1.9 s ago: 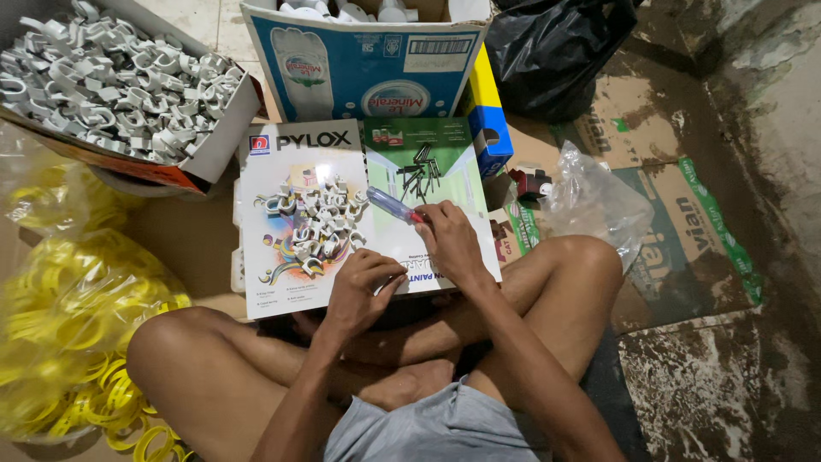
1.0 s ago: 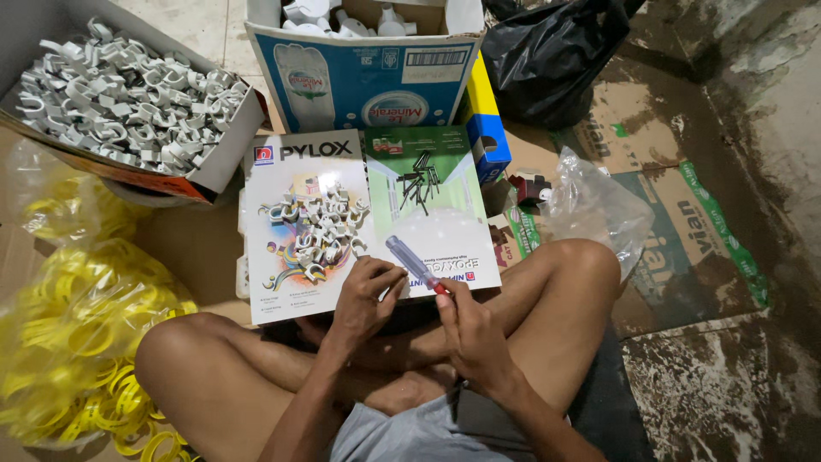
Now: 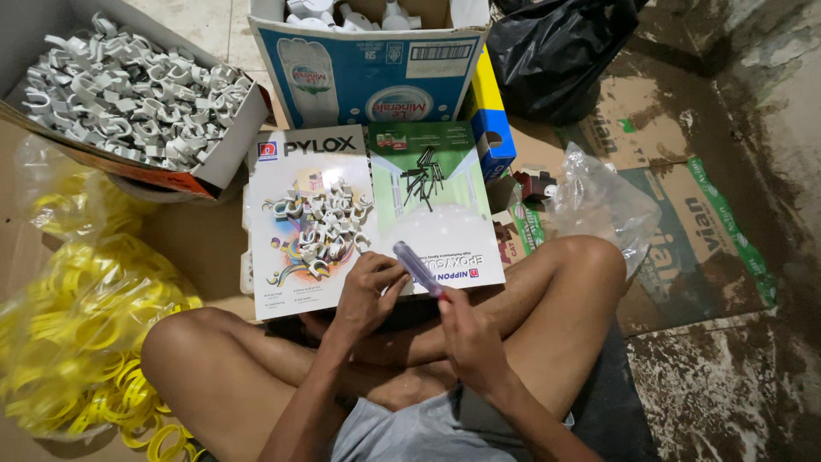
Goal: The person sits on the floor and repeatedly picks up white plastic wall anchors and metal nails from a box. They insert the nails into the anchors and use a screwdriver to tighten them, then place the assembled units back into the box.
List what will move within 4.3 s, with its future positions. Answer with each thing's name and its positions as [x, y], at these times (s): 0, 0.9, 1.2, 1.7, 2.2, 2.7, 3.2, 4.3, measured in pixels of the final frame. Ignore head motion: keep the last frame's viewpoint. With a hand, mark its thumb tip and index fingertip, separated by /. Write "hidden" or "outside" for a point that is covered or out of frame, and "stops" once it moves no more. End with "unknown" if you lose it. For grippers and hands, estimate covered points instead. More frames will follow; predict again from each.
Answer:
screwdriver with clear blue and red handle: [431, 285] [434, 283] [436, 281] [435, 231] [416, 218] stops
white plastic clip: [402, 280] [402, 279] [404, 278] [401, 264] [341, 212] [153, 100] [100, 78] hidden
left hand: [407, 276]/[410, 272] [408, 274]/[409, 272] [407, 274]/[409, 272] [407, 269]/[406, 259] [340, 211]/[334, 201] [161, 89]/[148, 89] [111, 83]/[89, 71] [368, 235]/[357, 232]
right hand: [443, 306]/[437, 292] [450, 306]/[444, 289] [452, 305]/[444, 290] [445, 240]/[444, 241] [424, 221]/[430, 213] [424, 222]/[431, 215] [426, 219]/[434, 212] [449, 197]/[442, 191]

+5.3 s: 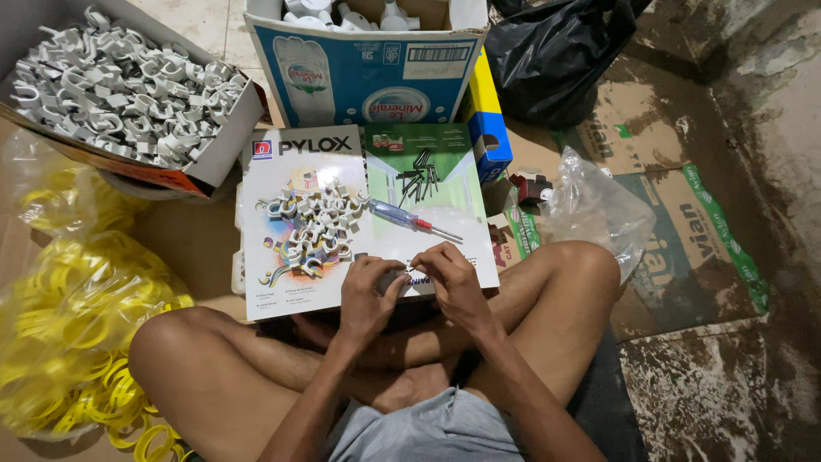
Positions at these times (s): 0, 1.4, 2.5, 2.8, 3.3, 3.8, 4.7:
screwdriver with clear blue and red handle: [413, 222] [419, 234] [440, 278] [427, 285] [434, 285] [444, 293] [433, 289]
right hand: [420, 263]/[413, 263] [436, 251]/[439, 250] [462, 309]/[454, 309] [445, 315]/[444, 318] [454, 319]/[444, 316] [461, 325]/[452, 320] [452, 319]/[445, 322]

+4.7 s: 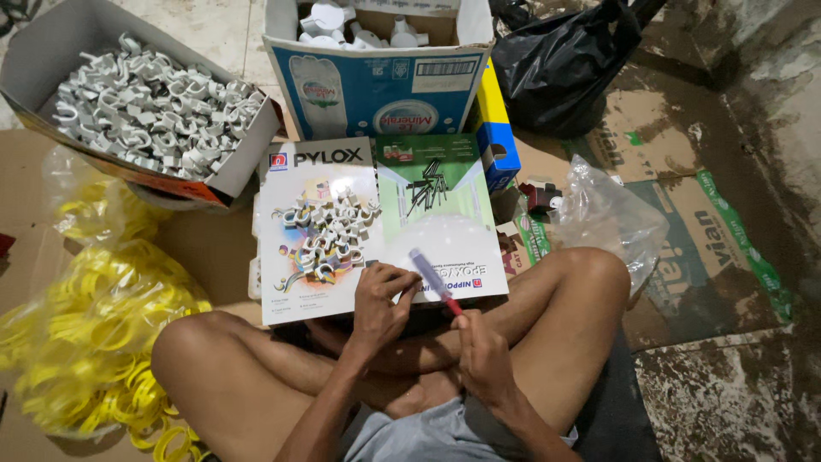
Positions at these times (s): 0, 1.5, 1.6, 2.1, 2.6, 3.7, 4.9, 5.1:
screwdriver with clear blue and red handle: [443, 293] [430, 237] stops
white plastic clip: [416, 284] [407, 279] [405, 279] [347, 239] [95, 124] hidden hidden hidden
dark metal nail: hidden hidden hidden [425, 196] [430, 193] [414, 229] [418, 257] [419, 263]
left hand: [420, 283]/[421, 280] [412, 283]/[413, 274] [410, 282]/[412, 273] [357, 244]/[347, 234] [107, 127]/[90, 117] [365, 226]/[361, 221] [408, 274]/[410, 262] [409, 277]/[413, 266]
right hand: [462, 323]/[456, 326] [446, 221]/[452, 226] [437, 208]/[441, 210] [422, 205]/[425, 193] [432, 197]/[434, 190] [416, 225]/[419, 220] [426, 249]/[425, 244] [426, 258]/[423, 251]

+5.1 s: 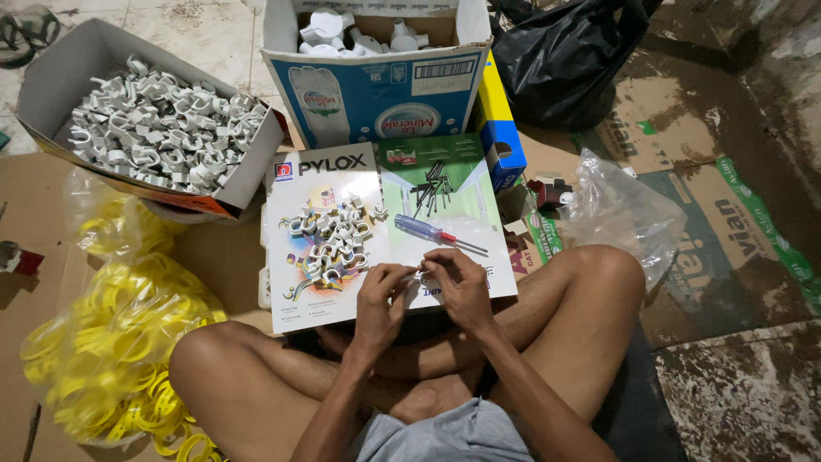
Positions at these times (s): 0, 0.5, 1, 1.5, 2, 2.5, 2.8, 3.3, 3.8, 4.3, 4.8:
screwdriver with clear blue and red handle: [437, 235] [437, 235] [437, 235] [437, 235] [437, 235] [437, 243] [430, 274] [422, 271] [422, 271] stops
left hand: [413, 283]/[416, 271] [417, 289]/[419, 278] [417, 288]/[418, 281] [415, 288]/[417, 278] [418, 284]/[417, 278] [416, 281]/[419, 273] [411, 287]/[415, 288] [415, 283]/[419, 280] [411, 286]/[414, 290] [415, 287]/[417, 285] [414, 285]/[418, 283]
right hand: [429, 263]/[426, 257] [423, 275]/[418, 270] [421, 279]/[413, 273] [417, 281]/[412, 276] [415, 282]/[412, 277] [446, 255]/[442, 240] [444, 290]/[428, 264] [442, 292]/[419, 261] [444, 296]/[421, 264] [442, 293]/[425, 257] [445, 290]/[426, 259]

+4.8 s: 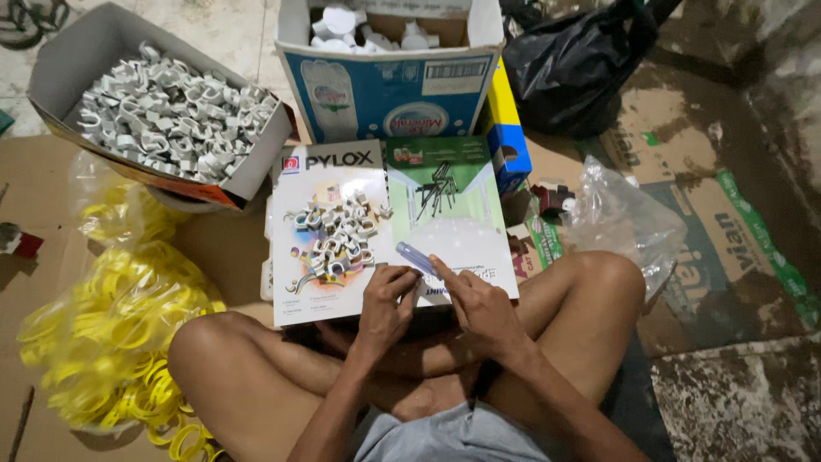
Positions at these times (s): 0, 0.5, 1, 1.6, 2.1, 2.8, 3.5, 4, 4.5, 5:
screwdriver with clear blue and red handle: [434, 268] [435, 237] [428, 230] [426, 232] [420, 233] [424, 230] [433, 236] stops
white plastic clip: [417, 278] [390, 262] [391, 260] [258, 163] [91, 97] hidden hidden hidden hidden hidden
white plastic clip: hidden hidden hidden hidden hidden hidden hidden [366, 218] [355, 216] [393, 266]
dark metal nail: hidden hidden hidden hidden hidden hidden hidden [442, 210] [453, 209] [435, 245]
left hand: [418, 283]/[422, 281] [388, 262]/[386, 243] [386, 258]/[384, 241] [257, 165]/[251, 156] [102, 93]/[91, 85] [182, 129]/[170, 118] [379, 222]/[376, 209] [375, 226]/[368, 214] [361, 217]/[362, 203] [402, 266]/[404, 257]
right hand: [450, 289]/[431, 257] [441, 249]/[435, 225] [426, 227]/[430, 212] [419, 231]/[424, 214] [418, 229]/[423, 214] [421, 227]/[424, 213] [446, 213]/[445, 203] [445, 213]/[443, 207] [456, 217]/[454, 207] [445, 250]/[436, 245]

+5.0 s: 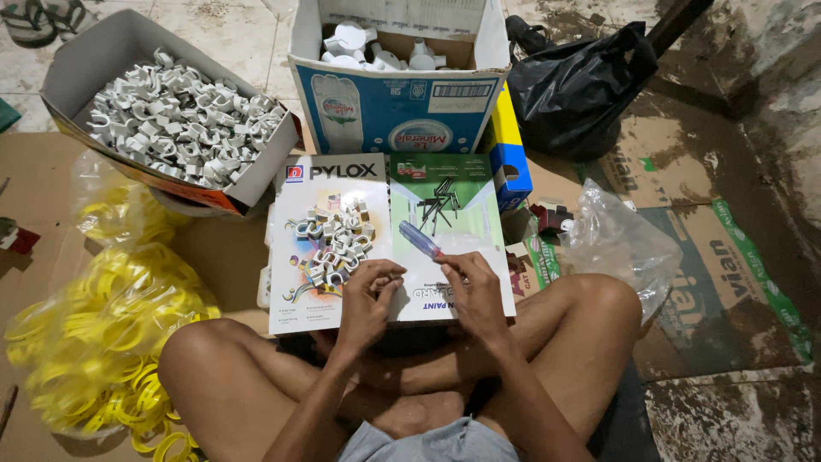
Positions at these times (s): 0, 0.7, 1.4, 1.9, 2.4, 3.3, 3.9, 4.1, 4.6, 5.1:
screwdriver with clear blue and red handle: [436, 252] [436, 252] [436, 252] [436, 252] [436, 252] [443, 280] [436, 295] stops
white plastic clip: [393, 278] [406, 288] [410, 291] [417, 301] stops
dark metal nail: [436, 259] [408, 283] [415, 290] [421, 294] [422, 298] [419, 293] hidden hidden hidden hidden
left hand: [402, 279]/[404, 270] [410, 290]/[408, 280] [418, 297]/[422, 290] [420, 315]/[424, 283] [419, 310]/[422, 297] [417, 301]/[420, 300] [416, 302]/[419, 302] [404, 312]/[419, 300] [418, 305]/[421, 301] [418, 305]/[421, 302]
right hand: [446, 265]/[437, 259] [417, 290]/[409, 285] [420, 295]/[415, 291] [425, 300]/[425, 294] [423, 301]/[424, 304] [452, 292]/[445, 267] [447, 320]/[438, 284] stops

